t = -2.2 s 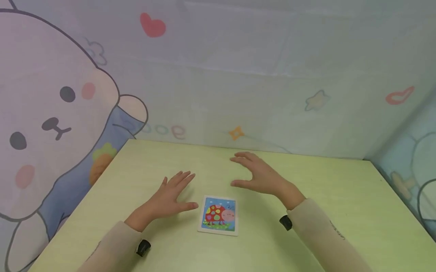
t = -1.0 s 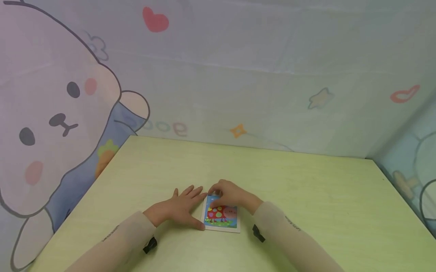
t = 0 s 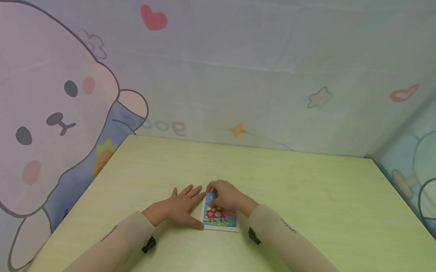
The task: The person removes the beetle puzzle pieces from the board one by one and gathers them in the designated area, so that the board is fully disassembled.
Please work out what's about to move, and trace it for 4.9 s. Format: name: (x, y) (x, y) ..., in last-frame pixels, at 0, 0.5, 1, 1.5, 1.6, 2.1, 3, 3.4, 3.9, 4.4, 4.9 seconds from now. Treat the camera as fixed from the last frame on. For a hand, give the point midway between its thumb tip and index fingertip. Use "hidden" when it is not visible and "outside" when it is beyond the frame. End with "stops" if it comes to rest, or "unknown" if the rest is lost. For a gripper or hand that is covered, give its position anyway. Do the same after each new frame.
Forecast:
blue sky corner puzzle piece: (211, 197) (214, 190) (248, 173) (254, 175) stops
right hand: (207, 196) (213, 184) (245, 168) (250, 171) (250, 171) (249, 166) (218, 191) (215, 198) (215, 199) (215, 198) (216, 195)

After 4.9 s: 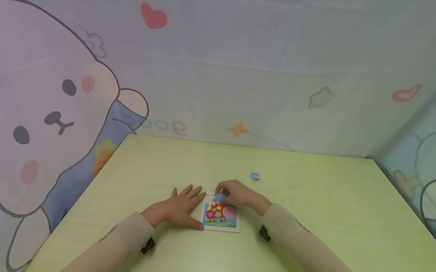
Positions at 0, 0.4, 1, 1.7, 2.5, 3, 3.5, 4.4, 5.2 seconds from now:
blue sky edge puzzle piece with two tabs: (219, 198) (219, 196) (260, 170) (272, 176) stops
right hand: (216, 195) (218, 190) (256, 168) (268, 172) (267, 171) (251, 169) (232, 189) (227, 200) (227, 198)

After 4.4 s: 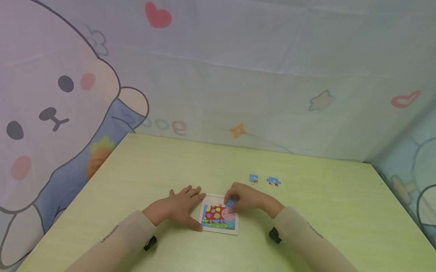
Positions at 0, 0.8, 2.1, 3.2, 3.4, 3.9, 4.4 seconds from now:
blue corner puzzle piece with antennae: (231, 203) (231, 202) (255, 185) (292, 183) (292, 183) (292, 183) hidden
right hand: (225, 203) (225, 201) (251, 179) (286, 176) (285, 177) (282, 170) (259, 169)

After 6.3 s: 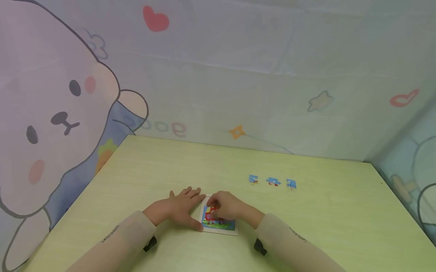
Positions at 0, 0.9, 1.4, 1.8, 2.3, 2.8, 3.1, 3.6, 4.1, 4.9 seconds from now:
blue and red spotted edge puzzle piece: (208, 210) (208, 210) (208, 210) (209, 206) (238, 193) (253, 193) stops
right hand: (208, 207) (208, 206) (209, 204) (211, 201) (235, 187) (250, 189) (250, 189) (250, 190) (243, 183) (216, 205)

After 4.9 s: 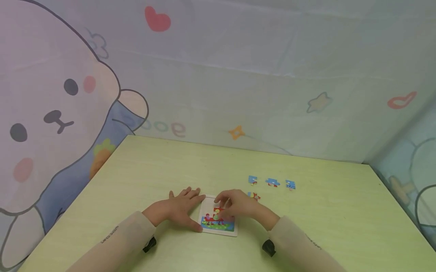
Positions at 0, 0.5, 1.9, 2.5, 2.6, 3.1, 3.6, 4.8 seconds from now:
red spotted center puzzle piece: (218, 213) (218, 212) (219, 210) (255, 198) (258, 199) (273, 198) (274, 198) hidden
right hand: (215, 205) (216, 209) (219, 199) (251, 189) (256, 190) (268, 190) (268, 189) (241, 189)

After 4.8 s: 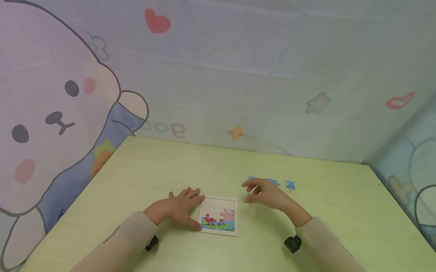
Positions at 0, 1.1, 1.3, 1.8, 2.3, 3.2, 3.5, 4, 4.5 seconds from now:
pink beetle face puzzle piece: (229, 215) (228, 215) (228, 215) (228, 213) (228, 213) (228, 213) (228, 213) (241, 202) (271, 194)
right hand: (241, 190) (225, 210) (226, 210) (225, 210) (225, 208) (225, 208) (226, 207) (238, 197) (265, 189)

